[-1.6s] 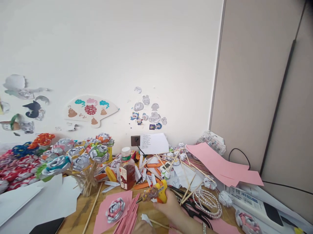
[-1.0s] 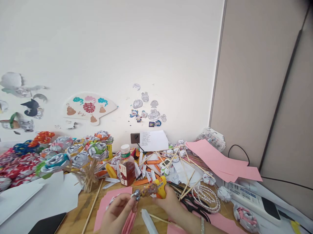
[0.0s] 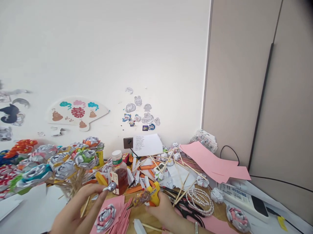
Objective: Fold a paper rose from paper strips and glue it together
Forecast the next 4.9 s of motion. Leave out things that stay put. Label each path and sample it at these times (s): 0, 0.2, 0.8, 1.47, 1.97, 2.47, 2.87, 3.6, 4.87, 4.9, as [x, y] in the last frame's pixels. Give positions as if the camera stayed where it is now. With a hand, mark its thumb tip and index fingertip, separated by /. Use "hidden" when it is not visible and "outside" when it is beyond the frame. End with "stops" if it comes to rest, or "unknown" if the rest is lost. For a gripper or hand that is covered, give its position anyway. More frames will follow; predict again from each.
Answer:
small shiny silver ornament: [112, 187] [106, 191] [106, 193] [101, 204] [101, 206] hidden hidden [101, 207] stops
left hand: [105, 198]/[101, 193] [106, 193]/[101, 193] [107, 195]/[104, 197] [97, 201]/[98, 205] [97, 202]/[97, 205] [113, 220]/[114, 208] [112, 214]/[113, 200] outside outside outside
right hand: [146, 209]/[147, 197] [146, 209]/[147, 198] [145, 209]/[147, 198] [147, 210]/[148, 199] [147, 209]/[149, 202] [152, 206]/[150, 198] [151, 204]/[152, 200] [150, 205]/[151, 199] [151, 206]/[154, 202] [151, 207]/[154, 202]

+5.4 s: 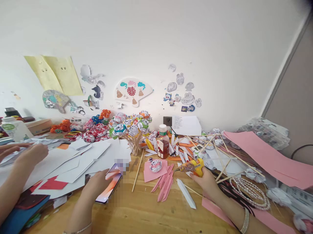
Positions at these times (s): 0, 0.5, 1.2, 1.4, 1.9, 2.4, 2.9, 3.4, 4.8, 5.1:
left hand: [110, 176]/[109, 171] [117, 163]/[112, 169] [148, 160]/[148, 164] [152, 158]/[153, 159] [161, 165]/[158, 162] [162, 170]/[159, 162] stops

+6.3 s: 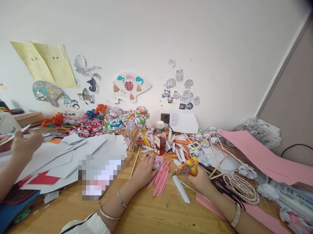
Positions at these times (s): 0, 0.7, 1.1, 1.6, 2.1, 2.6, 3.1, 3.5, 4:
yellow hot glue gun: [189, 168] [188, 167] [188, 167] [188, 167] [189, 164] [190, 163] stops
left hand: [158, 168]/[157, 158] [158, 168]/[157, 158] [158, 168]/[157, 158] [158, 168]/[157, 158] [159, 167]/[158, 157] [161, 169]/[161, 158] [163, 171]/[164, 159] stops

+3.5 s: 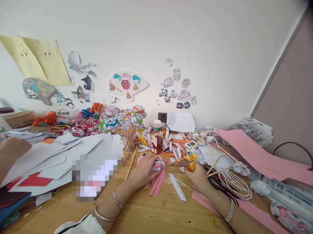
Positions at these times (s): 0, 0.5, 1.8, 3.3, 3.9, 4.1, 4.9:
left hand: [160, 171]/[161, 158] [160, 170]/[160, 157] [159, 172]/[160, 158] [157, 169]/[159, 155] [157, 168]/[160, 153] [156, 165]/[156, 153] [154, 164]/[153, 154]

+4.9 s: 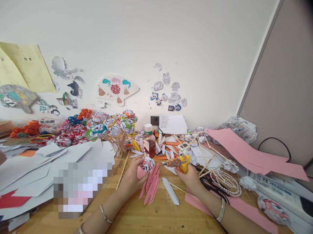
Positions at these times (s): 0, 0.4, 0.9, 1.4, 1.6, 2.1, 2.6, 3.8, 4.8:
left hand: [146, 170]/[145, 159] [146, 167]/[145, 157] [150, 169]/[148, 157] [154, 172]/[150, 163] [154, 171]/[150, 164] [154, 170]/[149, 164] [154, 171]/[150, 165] [154, 172]/[148, 168] [154, 172]/[147, 169]

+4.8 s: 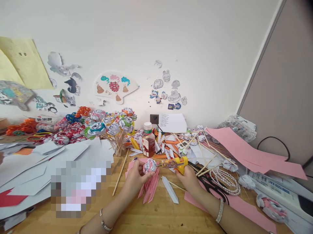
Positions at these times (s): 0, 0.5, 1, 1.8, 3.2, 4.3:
yellow hot glue gun: [177, 163] [177, 163] [182, 155] [186, 158] stops
pink and white paper rose: [150, 166] [149, 166] [154, 169] [162, 177] [162, 181] [161, 183]
left hand: [153, 171]/[147, 167] [153, 169]/[147, 166] [155, 172]/[154, 166] [161, 182]/[165, 169] [163, 185]/[167, 172] [162, 188]/[166, 175]
right hand: [176, 169]/[176, 170] [176, 169]/[176, 170] [183, 159]/[187, 153] [169, 183]/[165, 168] [166, 186]/[164, 175] [164, 189]/[163, 176]

